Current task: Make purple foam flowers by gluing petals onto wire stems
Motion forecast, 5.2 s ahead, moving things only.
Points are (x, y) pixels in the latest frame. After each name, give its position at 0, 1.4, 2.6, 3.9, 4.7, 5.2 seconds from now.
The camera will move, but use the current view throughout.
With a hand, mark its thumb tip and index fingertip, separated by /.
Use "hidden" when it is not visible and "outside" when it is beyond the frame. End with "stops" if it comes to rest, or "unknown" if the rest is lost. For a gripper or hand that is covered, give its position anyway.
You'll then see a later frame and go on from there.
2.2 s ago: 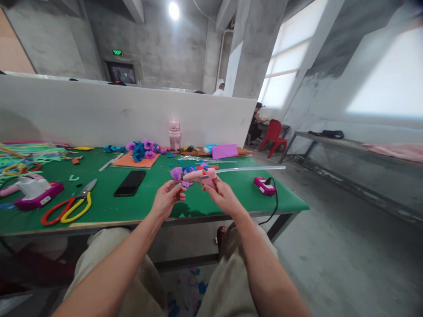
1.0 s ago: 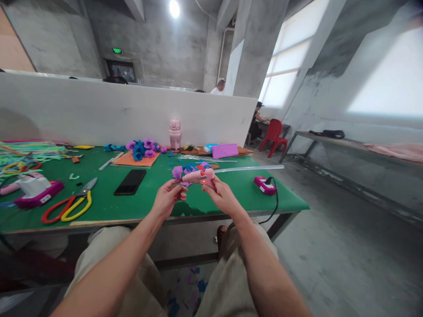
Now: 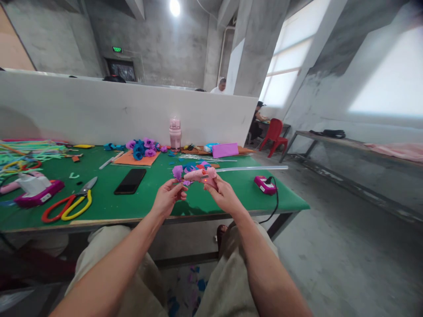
pink hot glue gun: (202, 174) hidden (223, 181) stops
purple foam flower on wire stem: (178, 172) (174, 172) (186, 179) (185, 179) (189, 180) (189, 180)
left hand: (184, 184)/(182, 182) (182, 183)/(180, 181) (191, 190)/(189, 190) (191, 190)/(188, 191) (193, 191)/(192, 192) (193, 193)/(193, 193)

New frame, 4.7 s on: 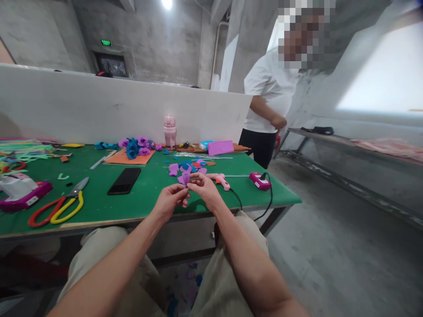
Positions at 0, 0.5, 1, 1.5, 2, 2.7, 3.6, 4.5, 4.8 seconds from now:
purple foam flower on wire stem: (184, 179) (185, 179) (182, 178) (183, 178) (182, 177) (185, 180) (184, 179) (160, 167) (152, 162)
left hand: (189, 190)/(188, 191) (189, 191)/(189, 192) (187, 188)/(185, 190) (188, 188)/(187, 189) (187, 187)/(185, 188) (185, 187)/(185, 186) (187, 188)/(185, 190) (170, 178)/(167, 178) (159, 172)/(157, 172)
right hand: (188, 185)/(189, 178) (189, 186)/(190, 177) (182, 187)/(187, 184) (184, 184)/(186, 184) (197, 175)/(195, 178) (184, 188)/(182, 180) (188, 185)/(187, 179) (201, 174)/(200, 178) (189, 177)/(187, 178)

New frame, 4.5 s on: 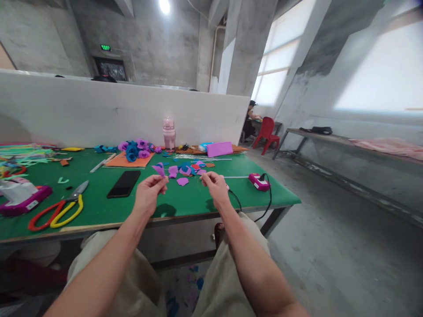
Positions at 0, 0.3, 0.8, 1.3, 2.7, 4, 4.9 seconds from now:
pink hot glue gun: (225, 185) (225, 185) (225, 185) (225, 185) (219, 170) (193, 193) (192, 194)
purple foam flower on wire stem: (159, 169) (151, 164) (158, 165) (156, 165) (178, 182) stops
purple foam petal: hidden hidden hidden (179, 183) (179, 200) stops
left hand: (170, 180)/(166, 181) (159, 175)/(156, 174) (162, 176)/(162, 177) (173, 178)/(170, 178) (179, 199)/(176, 199) stops
right hand: (200, 175)/(199, 179) (188, 179)/(186, 180) (186, 181)/(185, 180) (180, 187)/(180, 188) (221, 176)/(221, 176) (196, 199)/(197, 203) (195, 200)/(197, 203)

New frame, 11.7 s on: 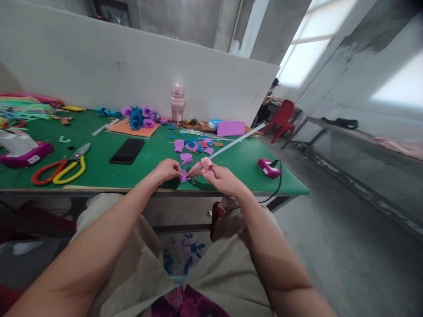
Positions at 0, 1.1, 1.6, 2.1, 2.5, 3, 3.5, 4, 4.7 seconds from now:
pink hot glue gun: (202, 167) (204, 166) (224, 154) (226, 160) (230, 161) stops
purple foam flower on wire stem: (186, 158) (186, 158) (185, 156) (183, 152) (189, 158) (179, 141) (183, 141) stops
purple foam petal: (184, 176) (184, 176) (188, 172) (185, 168) (189, 176) (207, 142) (200, 141) (195, 141) (193, 144)
left hand: (183, 176)/(179, 176) (182, 176)/(179, 176) (189, 172)/(181, 172) (185, 167)/(181, 169) (187, 173)/(183, 176) (181, 152)/(181, 157) (186, 155)/(181, 157) (188, 159)/(185, 159) (189, 159)/(186, 160)
right hand: (204, 174)/(204, 176) (207, 172)/(208, 175) (223, 161)/(221, 163) (228, 159)/(231, 161) (191, 172)/(190, 173) (211, 146)/(211, 149) (205, 142)/(205, 144) (201, 142)/(201, 144) (197, 145)/(197, 147)

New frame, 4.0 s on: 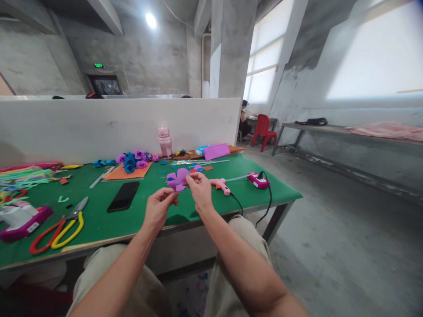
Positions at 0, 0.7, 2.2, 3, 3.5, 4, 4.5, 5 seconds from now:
right hand: (187, 176)/(188, 177) (184, 179)/(185, 181) (183, 181)/(185, 183) (183, 182)/(184, 184) (183, 183)/(185, 185) (183, 183)/(185, 186) (184, 184)/(178, 186) (175, 194)/(173, 191)

